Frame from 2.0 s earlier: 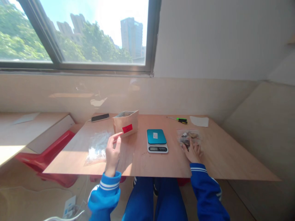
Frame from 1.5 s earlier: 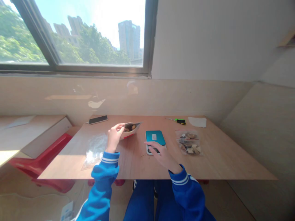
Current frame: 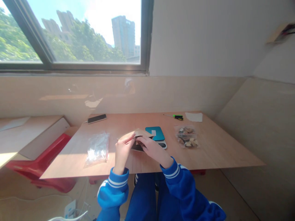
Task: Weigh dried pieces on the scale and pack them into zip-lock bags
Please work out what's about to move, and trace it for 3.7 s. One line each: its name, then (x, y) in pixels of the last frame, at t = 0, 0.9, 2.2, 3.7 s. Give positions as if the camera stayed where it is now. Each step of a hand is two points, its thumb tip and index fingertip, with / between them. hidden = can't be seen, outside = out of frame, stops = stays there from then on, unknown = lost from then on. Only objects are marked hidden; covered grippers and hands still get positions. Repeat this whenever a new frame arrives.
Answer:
bunch of brown dried slices: hidden (159, 129) (154, 132) (156, 135)
left hand: (135, 139)/(135, 135) (131, 137)/(131, 133) (133, 140)/(134, 136) (129, 135)/(130, 132)
right hand: (142, 144)/(134, 143) (155, 130)/(158, 126) unknown

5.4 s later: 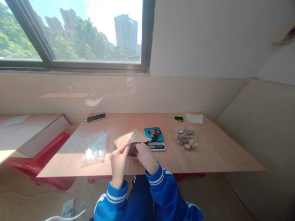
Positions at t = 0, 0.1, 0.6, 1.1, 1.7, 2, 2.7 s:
left hand: (129, 146)/(129, 140) (129, 146)/(129, 140) (123, 144)/(124, 139) (120, 143)/(121, 138) (127, 146)/(128, 140) (127, 147)/(128, 141) (123, 145)/(125, 141)
right hand: (135, 149)/(130, 150) (136, 149)/(131, 150) (146, 147)/(144, 145) (151, 133)/(149, 134) (134, 149)/(128, 155) unknown

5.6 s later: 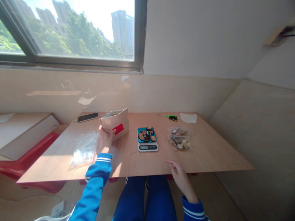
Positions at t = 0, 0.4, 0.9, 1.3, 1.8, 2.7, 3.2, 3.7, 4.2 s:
clear zip-lock bag with red seal: hidden hidden (86, 150) (110, 152) (130, 157) (126, 163) (124, 157) (130, 158) (130, 154)
left hand: (116, 129)/(102, 124) (105, 140)/(92, 134) (94, 152)/(94, 150) (116, 160)/(113, 154) (134, 168)/(133, 157) (113, 162)/(116, 156) (115, 156)/(116, 150) (122, 154)/(124, 150) (125, 150)/(126, 147)
right hand: (170, 165)/(165, 163) (170, 166)/(165, 164) (167, 167)/(163, 167) (140, 161)/(137, 155) (137, 162)/(133, 164) (141, 156)/(138, 158) (144, 139)/(149, 130) (148, 137)/(150, 133) (152, 131)/(155, 127)

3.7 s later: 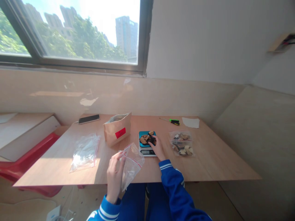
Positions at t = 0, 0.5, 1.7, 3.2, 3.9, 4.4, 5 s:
clear zip-lock bag with red seal: (131, 163) (131, 159) (129, 156) (131, 157) (129, 158) (130, 160) (133, 169)
bunch of brown dried slices: (149, 139) (152, 136) (146, 141) (137, 145) (129, 158) (129, 161) (134, 178)
left hand: (123, 159)/(125, 154) (126, 155)/(127, 151) (123, 151)/(124, 148) (125, 151)/(125, 146) (120, 154)/(121, 147) (121, 154)/(123, 148) (129, 159)/(133, 152)
right hand: (149, 141)/(151, 137) (154, 136)/(157, 131) (142, 145)/(143, 138) (137, 145)/(131, 135) (150, 133)/(149, 131) (145, 133)/(145, 129) (141, 153)/(138, 148)

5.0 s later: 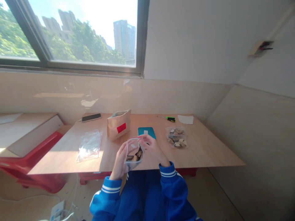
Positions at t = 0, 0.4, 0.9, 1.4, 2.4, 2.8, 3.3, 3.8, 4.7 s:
clear zip-lock bag with red seal: (134, 154) (141, 148) (138, 152) (142, 150) (142, 151) (139, 150) (142, 151) (139, 151) (143, 151)
bunch of brown dried slices: (135, 157) (142, 152) (138, 156) (141, 154) (141, 151) (139, 150) (142, 152) stops
left hand: (130, 145)/(133, 141) (125, 149)/(132, 144) (123, 144)/(124, 143) (127, 143)/(128, 143) (126, 142)/(127, 142) (126, 143)/(127, 142) (127, 145)/(126, 146) (125, 144)/(126, 144) (129, 144)/(129, 145)
right hand: (140, 141)/(138, 138) (155, 134)/(155, 136) (155, 141)/(153, 141) (160, 140)/(159, 140) (160, 139)/(159, 141) (154, 141)/(152, 140) (158, 141)/(156, 142) (156, 141)/(154, 142) (159, 140)/(157, 142)

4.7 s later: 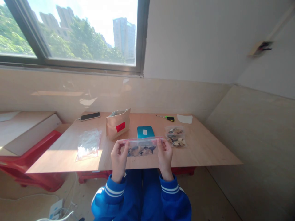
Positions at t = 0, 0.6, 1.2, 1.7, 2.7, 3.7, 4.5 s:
bunch of brown dried slices: (141, 151) (141, 150) (141, 152) (141, 153) (141, 156) (142, 157) (141, 159)
left hand: (129, 143)/(128, 144) (129, 143)/(130, 144) (130, 143)/(130, 143) (132, 145)/(132, 144) (133, 148)/(136, 147) (136, 149)/(137, 151) (140, 150)/(140, 151)
right hand: (159, 139)/(156, 141) (152, 141)/(150, 140) (154, 141)/(152, 143) (152, 143)/(149, 141) (150, 146)/(147, 142) (148, 147)/(147, 148) (143, 149)/(144, 150)

